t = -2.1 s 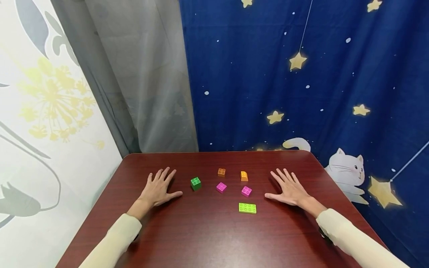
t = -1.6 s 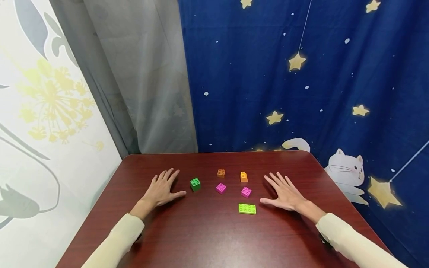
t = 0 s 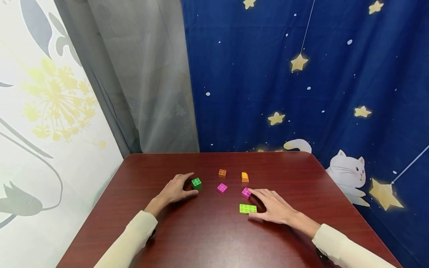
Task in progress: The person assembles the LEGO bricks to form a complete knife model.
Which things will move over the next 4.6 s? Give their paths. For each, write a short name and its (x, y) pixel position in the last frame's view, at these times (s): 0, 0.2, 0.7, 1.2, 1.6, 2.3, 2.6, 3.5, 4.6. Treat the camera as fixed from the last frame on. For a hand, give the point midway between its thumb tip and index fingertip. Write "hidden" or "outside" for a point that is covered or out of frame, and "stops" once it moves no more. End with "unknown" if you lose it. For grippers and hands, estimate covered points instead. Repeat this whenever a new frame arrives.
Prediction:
dark green square brick: (197, 184) (197, 184) (197, 184) (198, 186) (198, 189) (200, 192) (202, 194) stops
lime green rectangular plate: (248, 209) (248, 209) (248, 209) (247, 210) (248, 210) (248, 210) (244, 207) (231, 196) (219, 187)
left hand: (191, 183) (192, 184) (194, 185) (195, 188) (195, 190) (197, 194) (198, 196) stops
right hand: (246, 203) (246, 204) (243, 209) (243, 211) (242, 211) (242, 212) (239, 209) (225, 198) (215, 188)

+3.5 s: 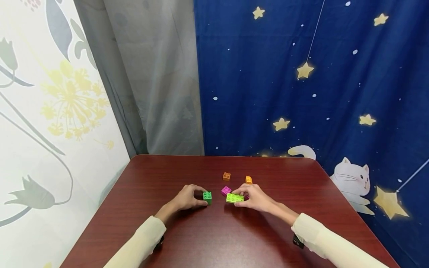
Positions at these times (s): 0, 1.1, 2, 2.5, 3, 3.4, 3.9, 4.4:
lime green rectangular plate: (235, 198) (224, 188) (214, 190) (211, 193) (210, 194) stops
right hand: (230, 200) (220, 190) (209, 192) (206, 194) (204, 197) stops

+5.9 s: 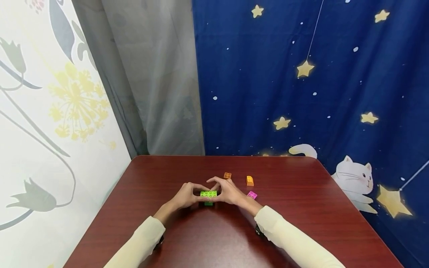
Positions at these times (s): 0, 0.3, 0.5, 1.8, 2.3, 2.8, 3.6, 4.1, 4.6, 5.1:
right hand: (204, 191) (205, 194) (205, 194) (225, 190) (233, 189) (241, 191) (245, 195) stops

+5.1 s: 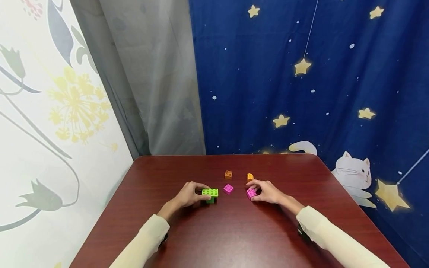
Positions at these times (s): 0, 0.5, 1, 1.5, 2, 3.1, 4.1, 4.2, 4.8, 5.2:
pink square brick: (251, 193) (248, 190) (243, 183) (236, 179) (229, 180) (214, 185) (210, 189) stops
right hand: (245, 193) (241, 190) (236, 185) (229, 181) (223, 181) (207, 187) (204, 191) stops

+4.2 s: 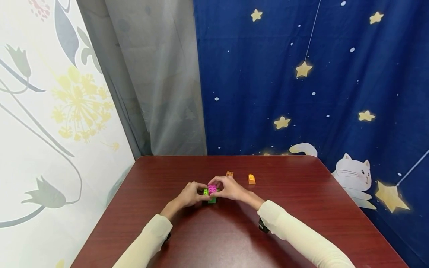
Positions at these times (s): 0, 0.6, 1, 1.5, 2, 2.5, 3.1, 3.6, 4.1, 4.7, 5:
right hand: (206, 191) (205, 192) (205, 192) (205, 193) (206, 193) (206, 188) (207, 190) (215, 188) (224, 186) (227, 189) (226, 190)

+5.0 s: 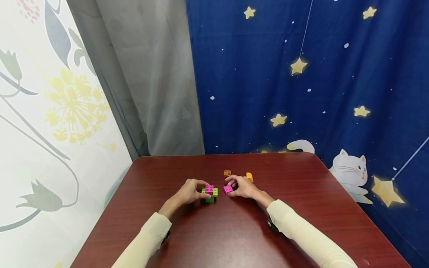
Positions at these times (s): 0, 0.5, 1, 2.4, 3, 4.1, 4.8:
pink square brick: (228, 189) (229, 189) (231, 187) (215, 183) (210, 184) stops
right hand: (223, 188) (223, 188) (225, 186) (209, 183) (205, 184) (203, 188) (203, 184)

